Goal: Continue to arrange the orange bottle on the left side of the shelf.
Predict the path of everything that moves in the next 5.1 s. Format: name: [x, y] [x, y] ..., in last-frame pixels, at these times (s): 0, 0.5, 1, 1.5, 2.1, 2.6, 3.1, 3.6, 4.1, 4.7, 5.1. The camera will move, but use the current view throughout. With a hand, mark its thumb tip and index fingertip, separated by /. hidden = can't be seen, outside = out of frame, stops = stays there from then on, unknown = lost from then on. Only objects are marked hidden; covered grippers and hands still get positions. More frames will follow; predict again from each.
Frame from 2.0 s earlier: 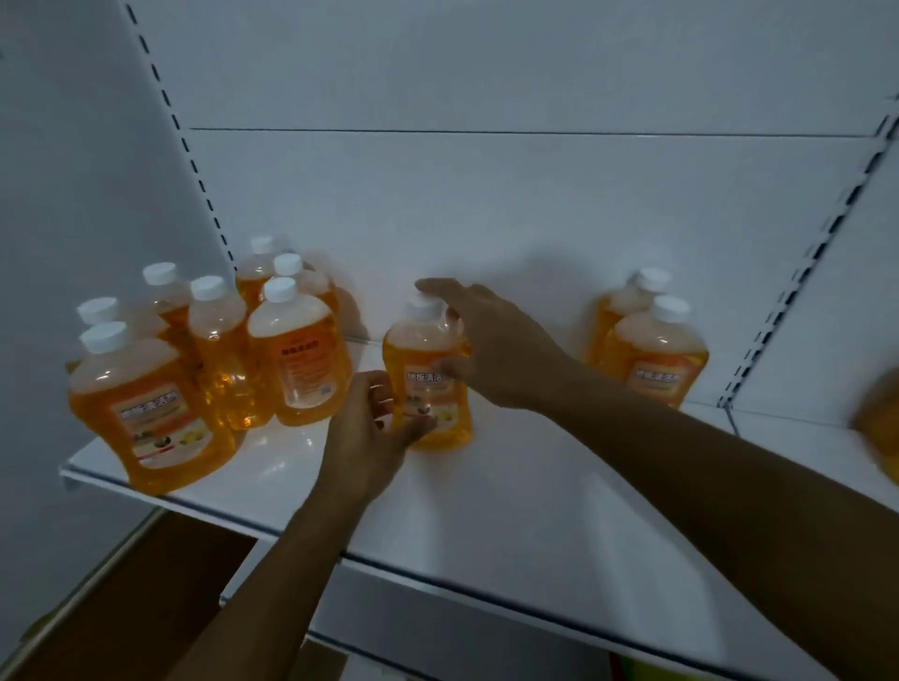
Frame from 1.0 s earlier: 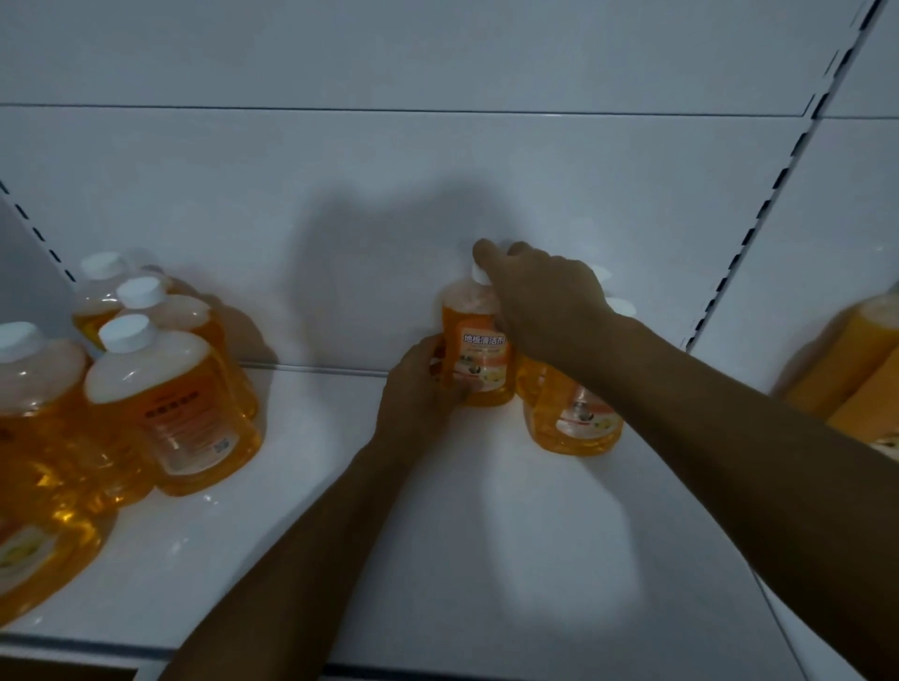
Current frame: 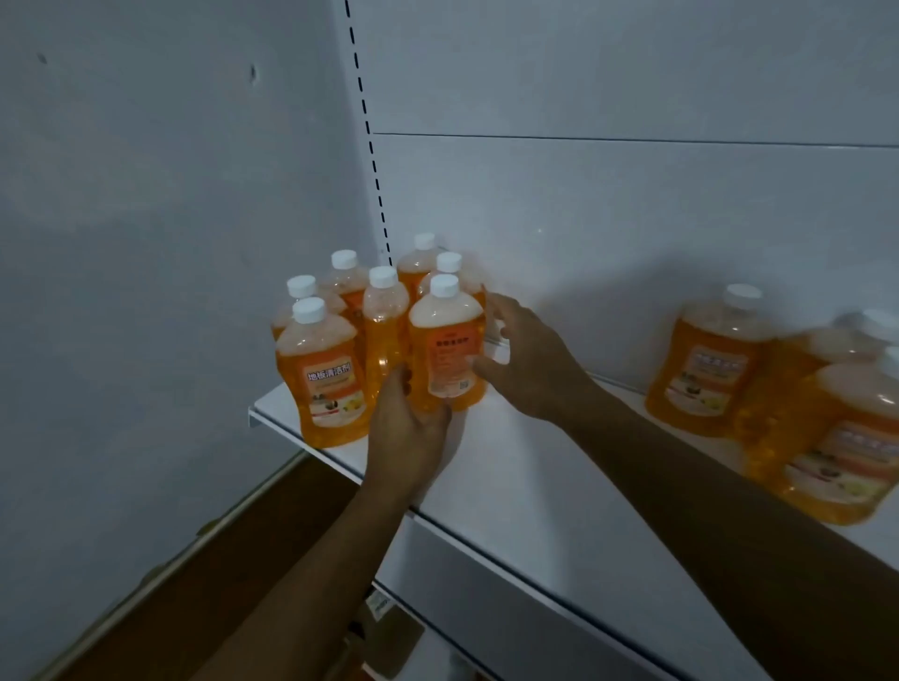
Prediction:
orange bottle with white cap: [447, 347] [482, 365] [614, 402] [717, 401] [720, 395] [723, 399] [706, 398] stops
orange bottle with white cap: [322, 376] [322, 376] [322, 376] [322, 376] [322, 376] [322, 376] [322, 376] [322, 376] [409, 392] [586, 342] [617, 335]
left hand: [455, 381]/[437, 349] [464, 413]/[460, 383] [587, 425]/[602, 402] [694, 436]/[692, 401] [683, 433]/[687, 401] [675, 430]/[673, 404] [537, 418]/[528, 399] [330, 402]/[281, 381] [415, 426]/[395, 397] [578, 380]/[570, 349] [612, 373]/[604, 343]
right hand: [459, 357]/[476, 288] [434, 354]/[494, 298] [633, 356]/[617, 309] [748, 384]/[740, 300] [743, 380]/[743, 303] [747, 382]/[748, 306] [533, 362]/[548, 303] [334, 372]/[343, 304] [395, 385]/[416, 324] [591, 324]/[602, 259] [632, 309]/[645, 254]

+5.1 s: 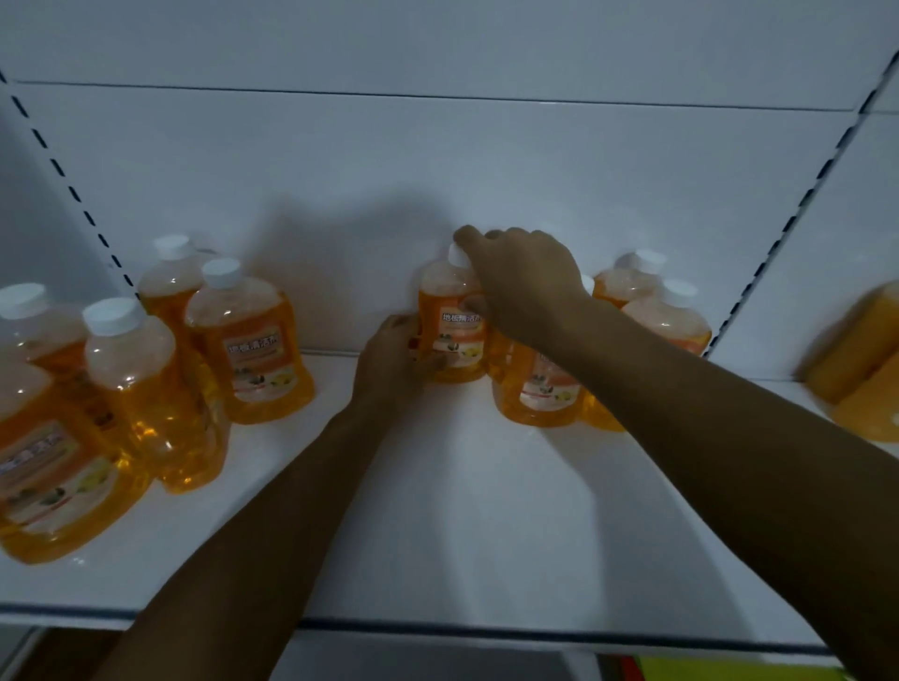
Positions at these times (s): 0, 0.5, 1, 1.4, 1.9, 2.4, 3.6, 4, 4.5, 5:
orange bottle with white cap: [454, 317] [455, 318] [453, 333] [449, 273] stops
orange bottle with white cap: [249, 344] [249, 344] [249, 344] [249, 344] [281, 361] [444, 349] [447, 359] stops
orange bottle with white cap: [157, 397] [157, 397] [157, 397] [157, 397] [157, 397] [157, 397] [157, 397] [157, 397] [162, 401] [301, 370]
left hand: [454, 354]/[437, 324] [454, 347]/[430, 319] [443, 361]/[410, 322] [307, 425]/[282, 396] [291, 446]/[253, 410] [438, 396]/[428, 360] [378, 416]/[358, 385] [194, 490]/[183, 477] [232, 460]/[158, 422] [313, 416]/[288, 361]
right hand: [462, 287]/[460, 226] [474, 278]/[468, 234] [470, 293]/[463, 226] [258, 345]/[275, 259] [248, 341]/[267, 274] [441, 320]/[426, 254] [390, 343]/[398, 257] [142, 397]/[145, 295] [132, 366]/[157, 298] [293, 285]/[289, 237]

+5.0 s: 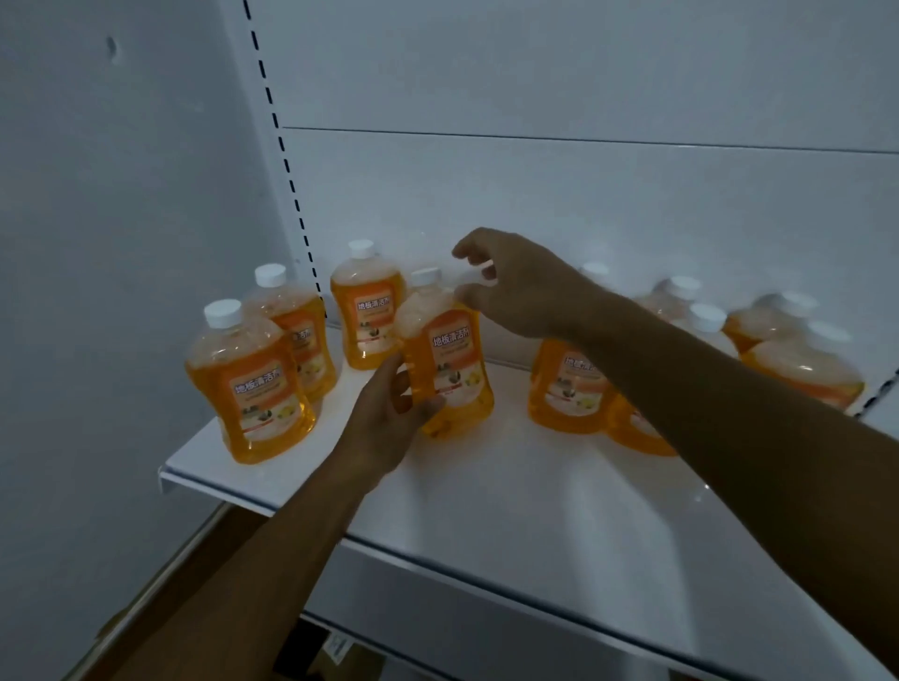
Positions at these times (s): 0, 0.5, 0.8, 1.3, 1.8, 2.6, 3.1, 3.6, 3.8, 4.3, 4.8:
orange bottle with white cap: [442, 355] [492, 315] [484, 299] [472, 304] [463, 273] stops
orange bottle with white cap: [369, 306] [369, 306] [369, 306] [369, 306] [369, 306] [410, 333] [484, 337] [483, 341] [482, 343] [472, 338] [472, 338]
orange bottle with white cap: [251, 383] [251, 383] [251, 383] [251, 383] [251, 383] [251, 383] [251, 383] [251, 383] [251, 383] [251, 383] [272, 383]
left hand: [444, 396]/[430, 349] [500, 355]/[489, 309] [506, 339]/[494, 297] [496, 348]/[488, 319] [409, 367]/[372, 326] [423, 382]/[411, 348] [484, 384]/[474, 347] [483, 388]/[472, 361] [480, 387]/[471, 361] [353, 417]/[352, 433] [282, 426]/[255, 406]
right hand: [453, 285]/[453, 248] [491, 285]/[493, 237] [500, 279]/[502, 227] [495, 290]/[497, 239] [385, 293]/[386, 220] [402, 324]/[399, 263] [485, 324]/[489, 265] [490, 334]/[491, 272] [486, 333]/[487, 268] [295, 352]/[301, 292] [260, 376]/[270, 319]

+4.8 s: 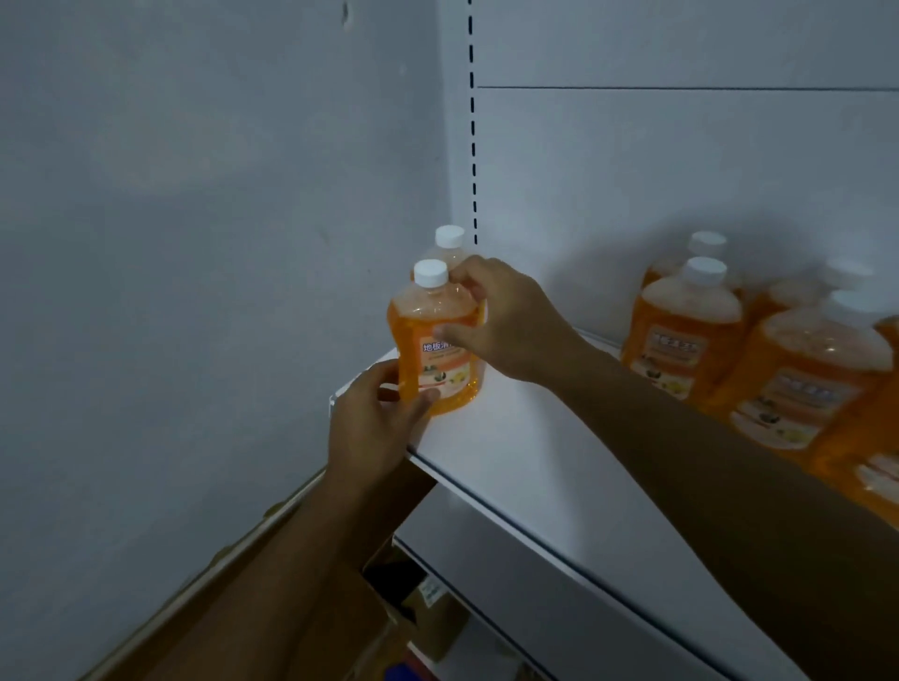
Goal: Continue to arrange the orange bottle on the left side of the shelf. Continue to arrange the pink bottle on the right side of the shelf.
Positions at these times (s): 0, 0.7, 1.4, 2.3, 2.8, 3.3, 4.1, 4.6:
orange bottle with white cap: [437, 340] [590, 293] [599, 290] [612, 232] stops
orange bottle with white cap: [451, 250] [451, 250] [451, 250] [450, 294] [519, 291] [583, 306] [583, 313] [583, 313]
left hand: [437, 383]/[414, 358] [562, 326]/[565, 298] [585, 318]/[587, 300] [433, 348]/[410, 329] [512, 326]/[510, 303] [567, 336]/[570, 312] [548, 383]/[535, 356] outside
right hand: [430, 332]/[444, 279] [600, 271]/[620, 212] [601, 264]/[627, 218] [453, 286]/[456, 219] [515, 266]/[531, 206] [587, 275]/[611, 218] [587, 297]/[628, 217] unknown

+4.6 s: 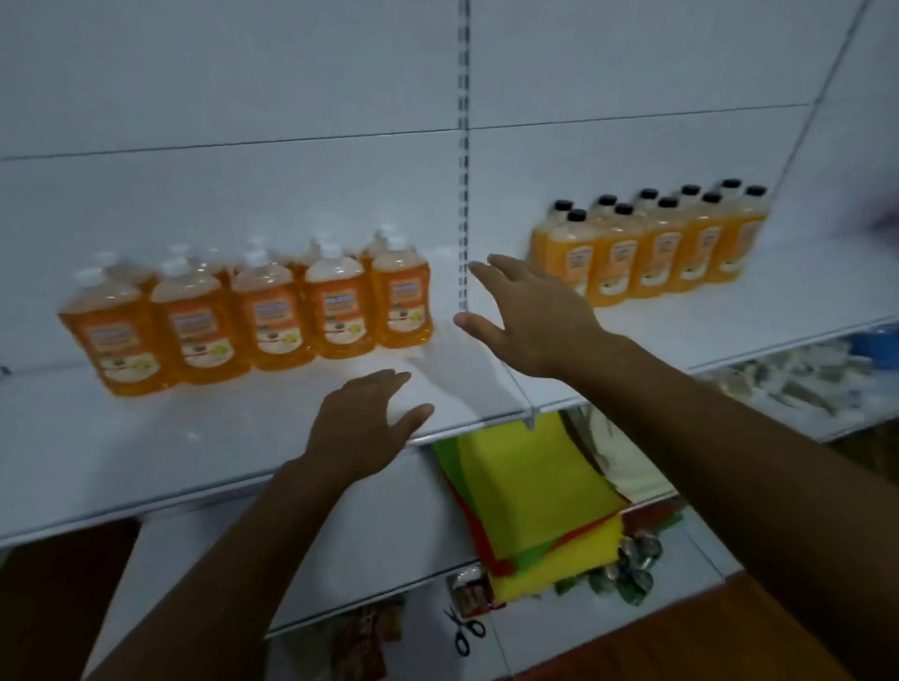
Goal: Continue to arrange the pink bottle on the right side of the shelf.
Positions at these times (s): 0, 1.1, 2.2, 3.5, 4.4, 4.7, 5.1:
pink bottle with white cap: hidden outside outside [843, 206] [832, 198] stops
left hand: [434, 401]/[407, 369] outside outside [852, 238]/[840, 235] outside outside outside
right hand: [457, 311]/[473, 255] outside outside [856, 206]/[853, 180] outside outside outside

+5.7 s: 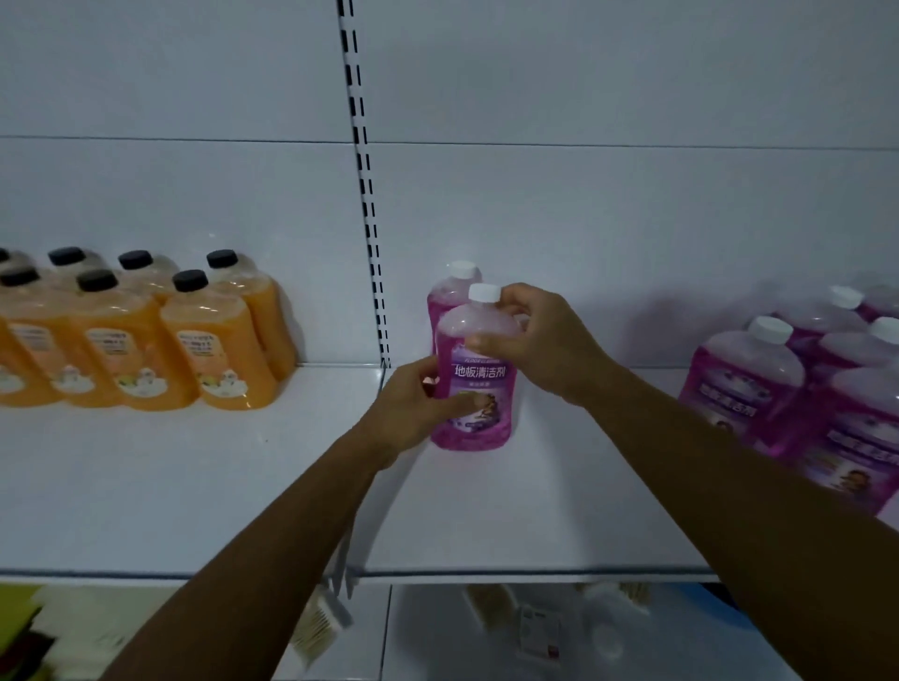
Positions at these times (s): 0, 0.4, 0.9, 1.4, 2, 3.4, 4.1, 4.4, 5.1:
pink bottle with white cap: [475, 372] [453, 347] stops
pink bottle with white cap: [740, 382] [740, 382] [740, 382] [740, 382] [740, 391] [547, 319] [585, 331] stops
pink bottle with white cap: [850, 435] [850, 435] [850, 435] [850, 435] [850, 435] [850, 435] [850, 435] [850, 435] [681, 388]
left hand: [484, 400]/[472, 366] [454, 371]/[440, 342] [454, 378]/[439, 353] [540, 411]/[525, 397] [716, 438]/[699, 381] [578, 380]/[539, 328] [708, 442]/[662, 397] [806, 491]/[770, 421] [663, 440]/[667, 399]
right hand: [464, 337]/[480, 302] [442, 328]/[468, 289] [439, 336]/[470, 294] [553, 334]/[589, 279] [741, 379]/[792, 331] [533, 310]/[551, 274] [696, 353]/[713, 300] [885, 408]/outside [697, 376]/[719, 338]

